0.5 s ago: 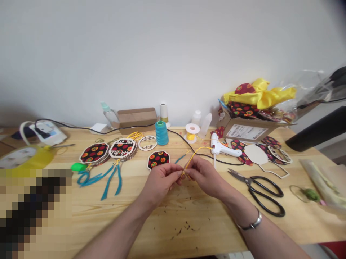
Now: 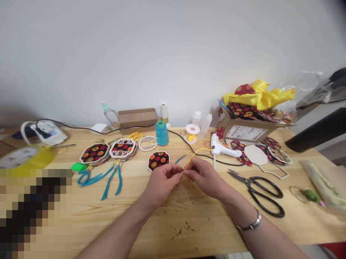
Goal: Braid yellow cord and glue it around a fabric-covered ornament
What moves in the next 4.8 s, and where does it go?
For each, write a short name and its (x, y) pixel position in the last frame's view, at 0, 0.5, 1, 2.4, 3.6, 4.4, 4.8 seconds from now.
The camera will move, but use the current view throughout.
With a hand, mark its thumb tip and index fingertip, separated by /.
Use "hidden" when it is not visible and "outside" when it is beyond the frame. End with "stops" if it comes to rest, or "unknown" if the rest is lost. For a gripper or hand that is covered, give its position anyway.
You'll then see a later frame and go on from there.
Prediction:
left hand: (185, 173)/(185, 172) (180, 173)/(187, 168) (182, 175)/(190, 178) (187, 181)/(188, 182) (183, 176)/(184, 179) stops

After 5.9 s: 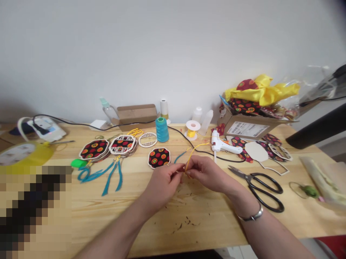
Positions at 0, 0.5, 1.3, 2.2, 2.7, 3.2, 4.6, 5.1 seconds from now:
yellow cord: (189, 160) (188, 161) (187, 162) (183, 162) (183, 164) (184, 165) (180, 163) (176, 161)
left hand: (182, 173)/(191, 171) (183, 173)/(188, 177) (187, 171)/(186, 179) (185, 168)/(184, 173) (184, 166)/(183, 170) (185, 168)/(185, 172) (181, 163)/(183, 168) (181, 164)/(181, 166)
right hand: (190, 171)/(189, 174) (190, 171)/(187, 173) (186, 170)/(189, 170) (182, 176)/(185, 168) (183, 171)/(185, 166) (186, 162)/(186, 172) (186, 166)/(187, 170) (184, 175)/(182, 177)

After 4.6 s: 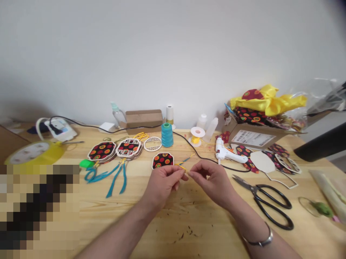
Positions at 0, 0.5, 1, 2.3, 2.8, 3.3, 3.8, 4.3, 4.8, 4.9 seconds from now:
yellow cord: (184, 169) (181, 167) (182, 169) (189, 171) (188, 173) (188, 172) (190, 172) stops
left hand: (185, 170)/(187, 175) (185, 170)/(185, 173) (187, 170)/(186, 174) (189, 175)/(190, 178) (189, 174)/(189, 181) (190, 179)/(191, 184) (190, 179)/(187, 187) (189, 178)/(189, 181) stops
right hand: (190, 173)/(191, 177) (188, 182)/(186, 184) (191, 175)/(188, 180) (187, 179)/(188, 171) (190, 177)/(188, 171) (187, 179)/(185, 177) (188, 179)/(190, 177) (188, 174)/(193, 175) (188, 173)/(191, 178) (188, 173)/(192, 179)

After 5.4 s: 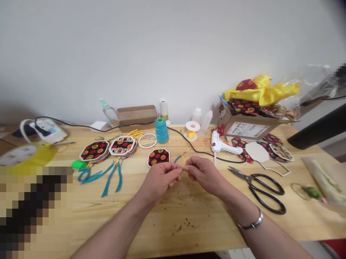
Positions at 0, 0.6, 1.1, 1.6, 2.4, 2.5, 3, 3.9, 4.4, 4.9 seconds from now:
left hand: (183, 170)/(182, 175) (182, 165)/(184, 171) (181, 170)/(181, 170) (181, 173)/(183, 171) (184, 171)/(183, 174) (183, 170)/(183, 173) (184, 173)/(183, 172) (184, 174)/(186, 175) (183, 180)/(185, 177) (184, 179)/(183, 181)
right hand: (184, 166)/(189, 174) (185, 163)/(187, 170) (184, 165)/(189, 172) (183, 166)/(187, 172) (185, 167)/(187, 173) (185, 167)/(187, 173) (184, 167)/(186, 174) (183, 168)/(185, 173) (182, 170)/(182, 175) (183, 173)/(184, 178)

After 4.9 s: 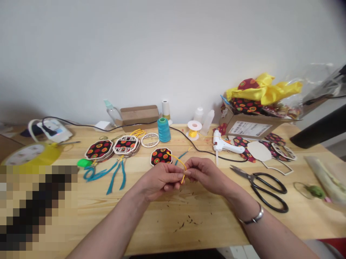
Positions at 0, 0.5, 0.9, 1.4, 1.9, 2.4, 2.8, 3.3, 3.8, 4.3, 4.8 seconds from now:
left hand: (187, 177)/(186, 179) (188, 176)/(184, 182) (187, 177)/(184, 181) (185, 166)/(184, 171) (183, 163)/(182, 169) (183, 164)/(183, 166) (182, 165)/(180, 166) (182, 162)/(183, 166) (183, 162)/(183, 169) (187, 166)/(185, 173) (187, 169)/(185, 178)
right hand: (185, 171)/(186, 176) (185, 172)/(187, 176) (185, 172)/(188, 176) (185, 171)/(183, 167) (188, 167)/(187, 170) (186, 173)/(185, 176) (185, 176)/(183, 179) (183, 169)/(183, 169) (185, 167)/(185, 173) (183, 166)/(182, 169) (184, 168)/(187, 169)

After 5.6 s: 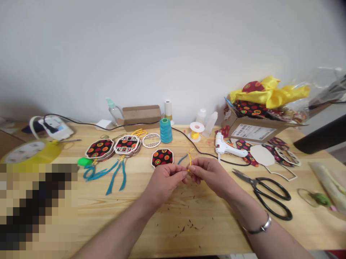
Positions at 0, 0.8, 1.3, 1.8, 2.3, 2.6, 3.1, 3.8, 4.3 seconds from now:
left hand: (190, 172)/(190, 178) (188, 170)/(189, 174) (188, 169)/(188, 173) (187, 167)/(188, 171) (188, 169)/(189, 171) (188, 168)/(189, 170) (188, 169)/(187, 173) (189, 171)/(187, 172) (189, 174)/(189, 172)

